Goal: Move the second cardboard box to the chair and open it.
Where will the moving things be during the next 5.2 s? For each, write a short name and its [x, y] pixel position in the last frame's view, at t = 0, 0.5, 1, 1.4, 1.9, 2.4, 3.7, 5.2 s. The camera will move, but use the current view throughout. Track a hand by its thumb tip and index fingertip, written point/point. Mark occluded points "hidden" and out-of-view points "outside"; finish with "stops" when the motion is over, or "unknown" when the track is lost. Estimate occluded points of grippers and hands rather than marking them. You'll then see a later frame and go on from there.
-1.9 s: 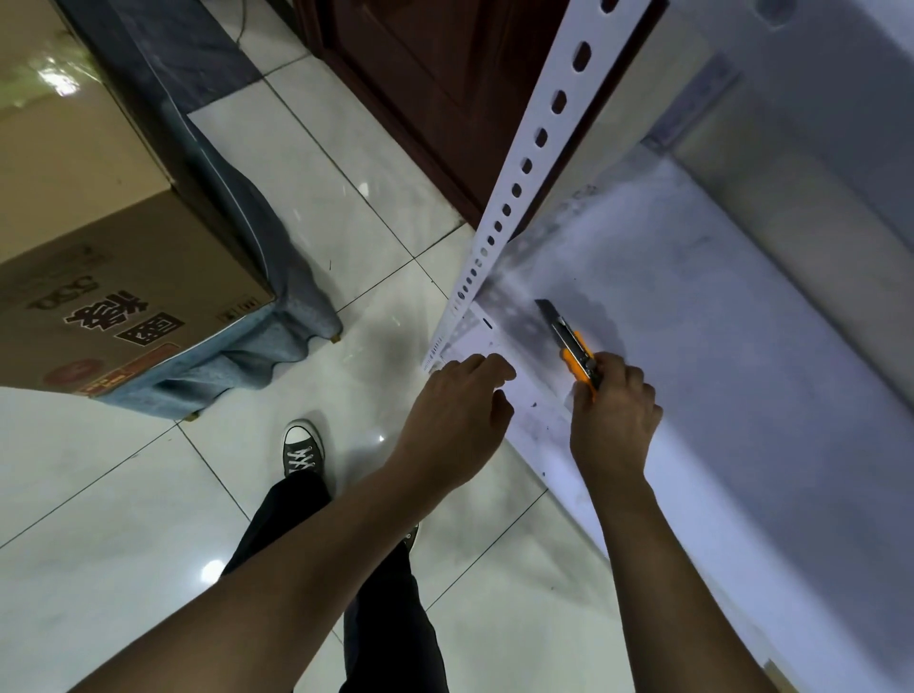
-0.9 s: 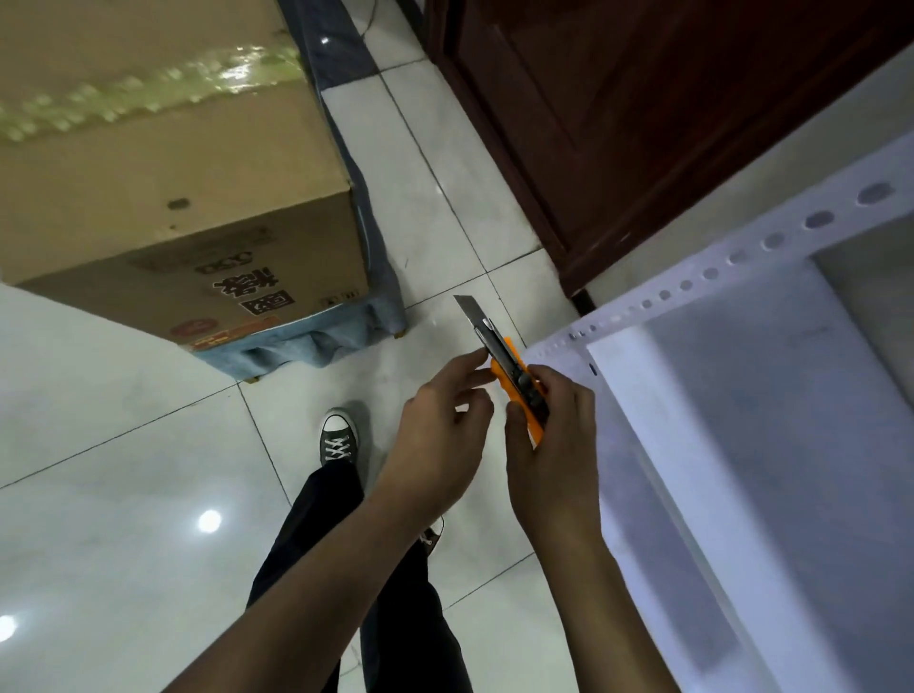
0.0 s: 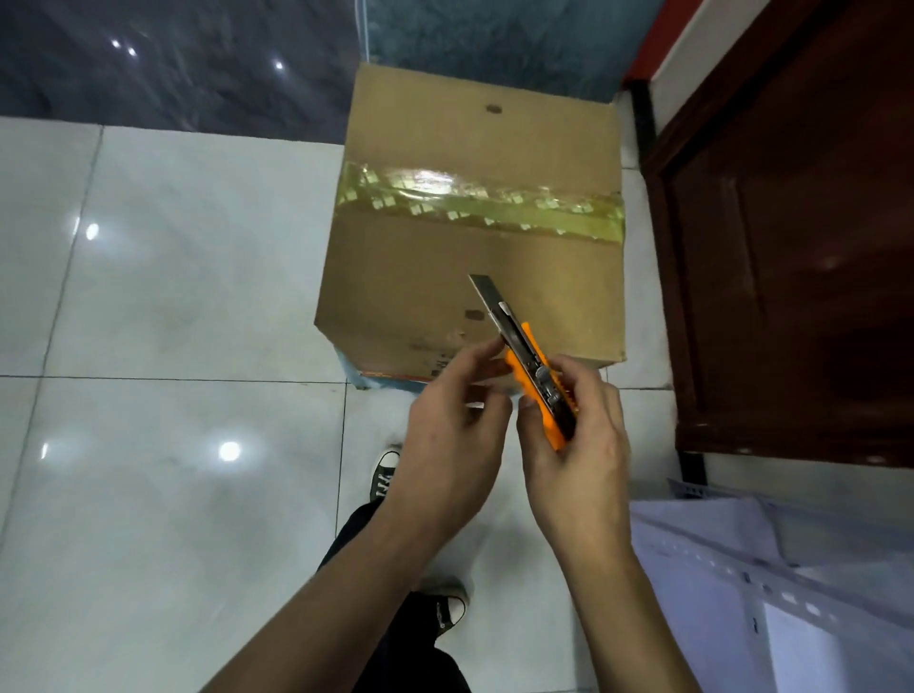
orange utility knife: [531, 364] [468, 251] [446, 213] [426, 161] [397, 143] [426, 138] [542, 140] [730, 173]
left hand: [487, 389]/[508, 333] [428, 274]/[442, 228] [402, 241]/[413, 192] [419, 259]/[408, 213] [436, 269]/[409, 215] [433, 264]/[407, 215] [435, 262]/[411, 217] [566, 283]/[560, 238]
right hand: [526, 396]/[543, 352] [464, 286]/[476, 242] [445, 246]/[441, 206] [420, 165]/[407, 147] [398, 129]/[384, 142] [429, 122]/[415, 139] [557, 114]/[530, 153] [742, 168]/[713, 170]

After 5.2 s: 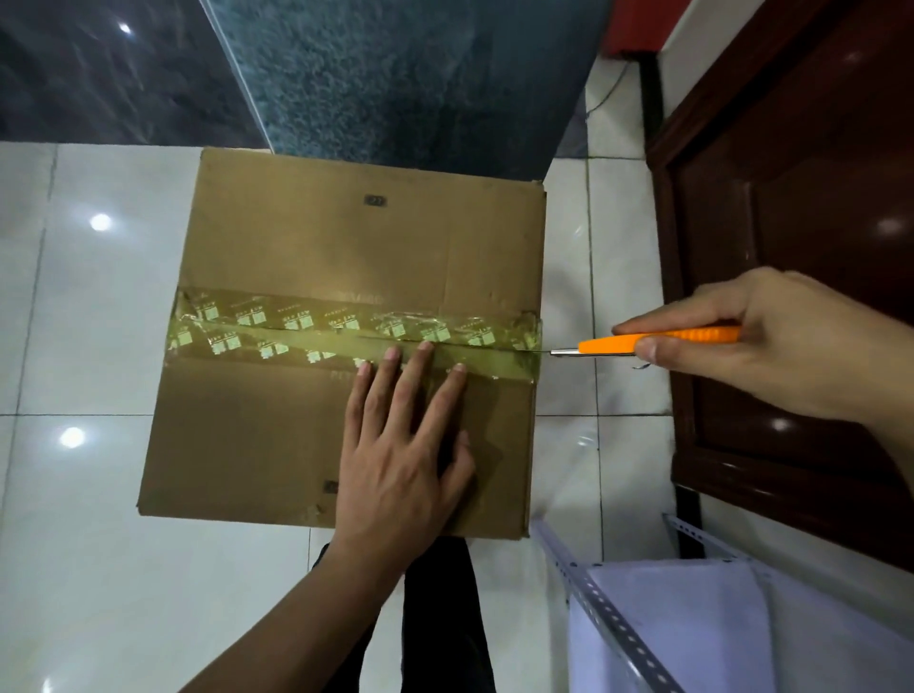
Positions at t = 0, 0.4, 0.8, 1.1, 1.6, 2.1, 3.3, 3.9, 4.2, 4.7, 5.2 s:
orange utility knife: [628, 344] [676, 360] [717, 371] [646, 417] [634, 419] [630, 458] [633, 509] [565, 546] [554, 582] outside outside
left hand: [454, 425]/[448, 366] [455, 427]/[450, 368] [457, 427]/[447, 366] [455, 426]/[448, 364] [453, 425]/[447, 365] [452, 425]/[447, 365] [456, 427]/[450, 366] [471, 486]/[511, 430] [480, 501]/[528, 459] [491, 577]/[544, 542] outside
right hand: [640, 347]/[610, 330] [673, 374]/[636, 350] [727, 359]/[696, 374] [658, 408]/[623, 413] [641, 400]/[601, 403] [641, 452]/[597, 440] [646, 495]/[597, 506] [581, 511]/[557, 495] [570, 551]/[565, 540] [537, 656]/[581, 625] outside

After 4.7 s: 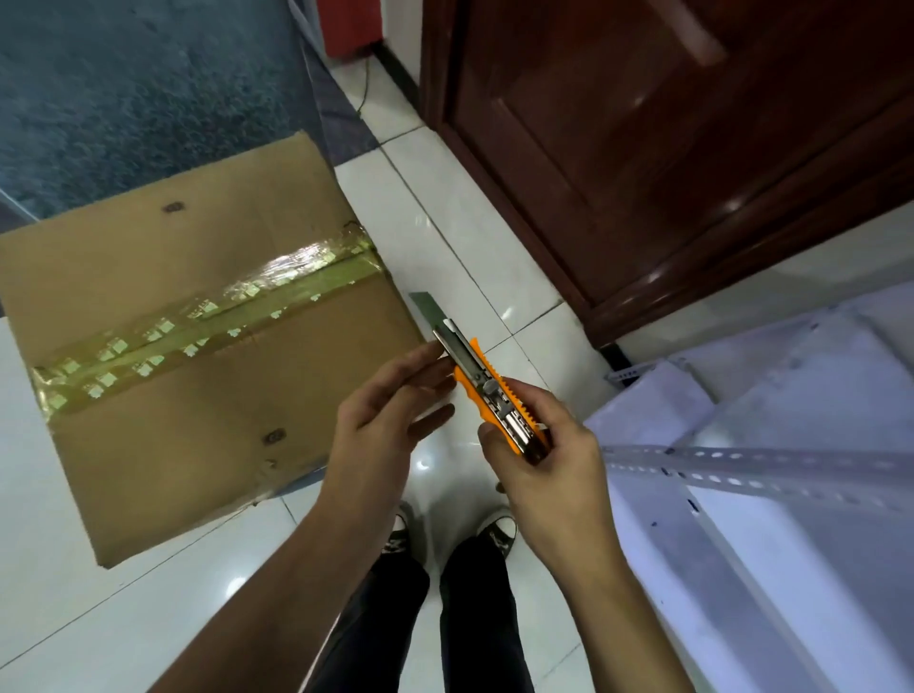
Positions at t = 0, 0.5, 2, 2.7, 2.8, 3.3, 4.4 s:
orange utility knife: [486, 381] [615, 509] [884, 633] [856, 606] [854, 607] [860, 618] outside
left hand: [421, 398]/[442, 351] [517, 494]/[541, 446] [820, 602]/[813, 567] [845, 617]/[863, 605] [867, 634]/[863, 605] [804, 609]/[809, 574] [458, 619]/[460, 567]
right hand: [484, 427]/[495, 382] [585, 520]/[609, 495] [844, 627]/[848, 600] [816, 587]/[814, 600] [814, 588]/[816, 607] [821, 596]/[827, 568] [501, 558]/[494, 520]

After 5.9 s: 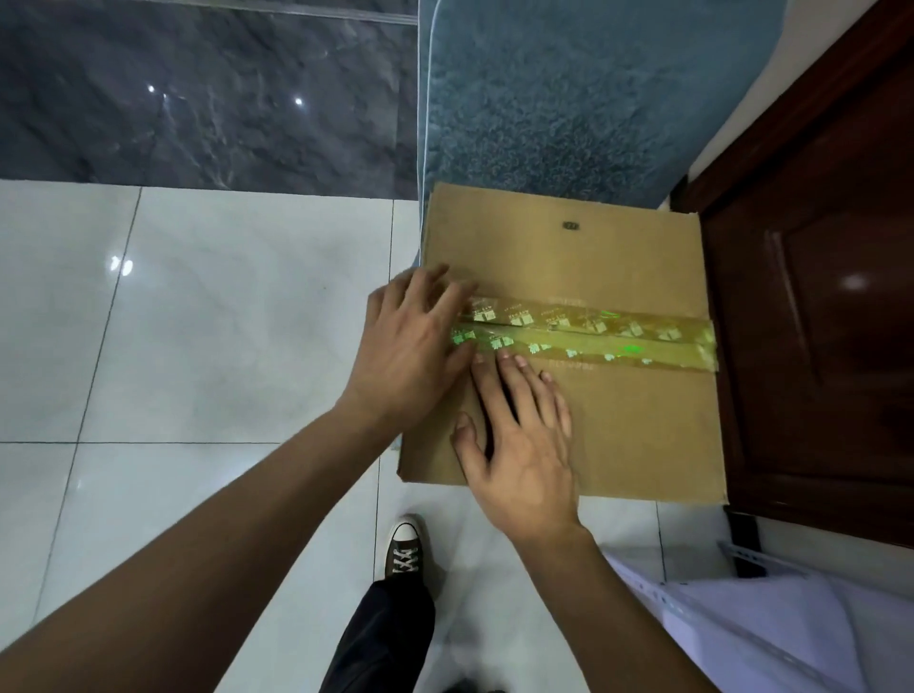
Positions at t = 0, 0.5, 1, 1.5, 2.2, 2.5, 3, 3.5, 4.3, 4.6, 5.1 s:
large cardboard box: [568, 343] [563, 344] [562, 341] [552, 343] [557, 328] [558, 332] [559, 338] [566, 339] [561, 344] [555, 349] [559, 352]
left hand: [468, 340]/[468, 281] [487, 310]/[500, 261] [497, 290]/[521, 233] [474, 306]/[526, 231] [478, 79]/[526, 26] [486, 133]/[502, 119] [463, 218]/[473, 167] [480, 226]/[474, 168] [481, 219]/[477, 165] [482, 223]/[476, 168] [500, 287]/[496, 238]
right hand: [472, 415]/[487, 359] [472, 413]/[486, 360] [473, 413]/[489, 357] [472, 410]/[489, 356] [471, 411]/[489, 356] [474, 410]/[491, 355] [469, 411]/[486, 357] [420, 317]/[461, 317] [443, 290]/[445, 330] [437, 317]/[453, 353] [474, 409]/[468, 407]

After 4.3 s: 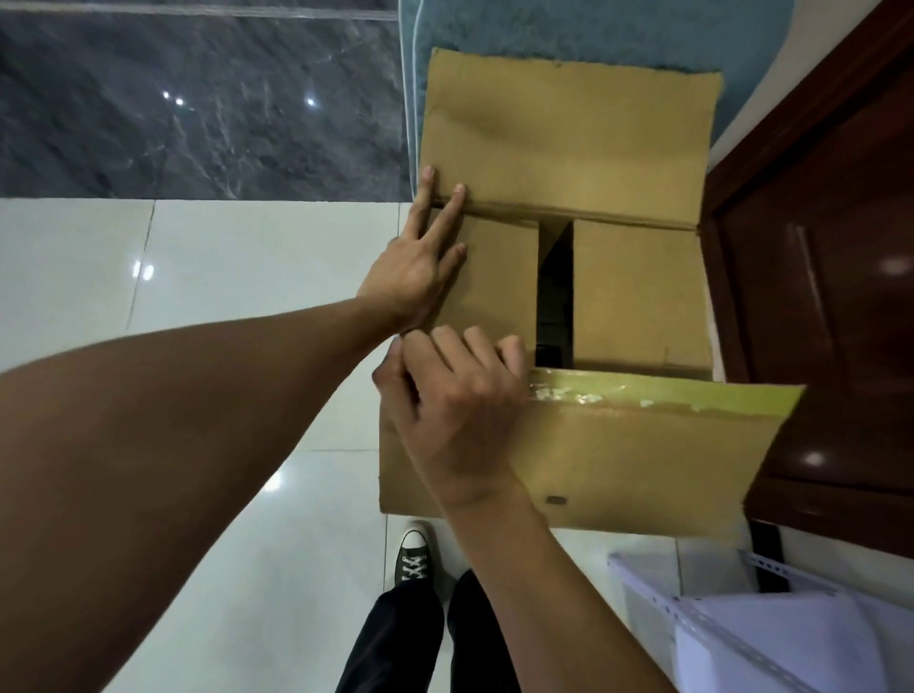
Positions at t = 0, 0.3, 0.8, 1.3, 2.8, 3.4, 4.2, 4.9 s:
large cardboard box: [557, 364] [557, 374] [566, 389] [572, 398] [584, 412] [574, 403] [555, 392] [541, 374]
left hand: [465, 243]/[461, 186] [467, 247]/[460, 190] [483, 316]/[480, 264] [519, 403]/[519, 347] [513, 435]/[530, 335] [436, 432]/[375, 349] [447, 462]/[379, 388] [540, 419]/[518, 346]
right hand: [409, 335]/[417, 372] [401, 366]/[422, 399] [430, 473]/[428, 467] [564, 515]/[567, 523] [736, 459]/[757, 375] [775, 459]/outside [649, 472]/[746, 421] [626, 432]/[666, 373]

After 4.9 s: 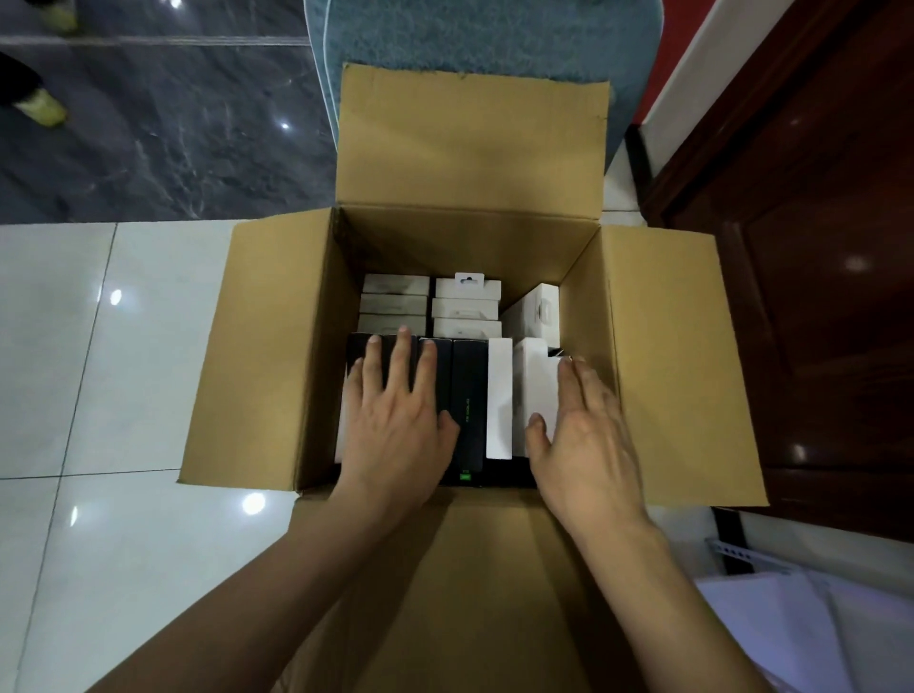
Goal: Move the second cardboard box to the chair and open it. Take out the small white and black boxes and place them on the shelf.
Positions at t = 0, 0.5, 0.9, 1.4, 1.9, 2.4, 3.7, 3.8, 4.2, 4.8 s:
slim white product box: [498, 397] [498, 397] [502, 405] [504, 427] [508, 421] [530, 389] hidden hidden hidden hidden
slim white product box: [530, 389] [530, 389] [526, 398] [531, 422] [540, 411] [565, 392] hidden hidden hidden hidden
left hand: [452, 400]/[429, 332] [505, 373]/[501, 325] [504, 366]/[500, 327] [506, 383]/[502, 344] [528, 403]/[500, 354] [536, 366]/[510, 323] outside outside unknown
right hand: [534, 409]/[570, 351] [536, 381]/[544, 328] [534, 363]/[536, 321] [531, 384]/[536, 341] [537, 403]/[558, 349] [557, 371]/[586, 315] outside outside unknown

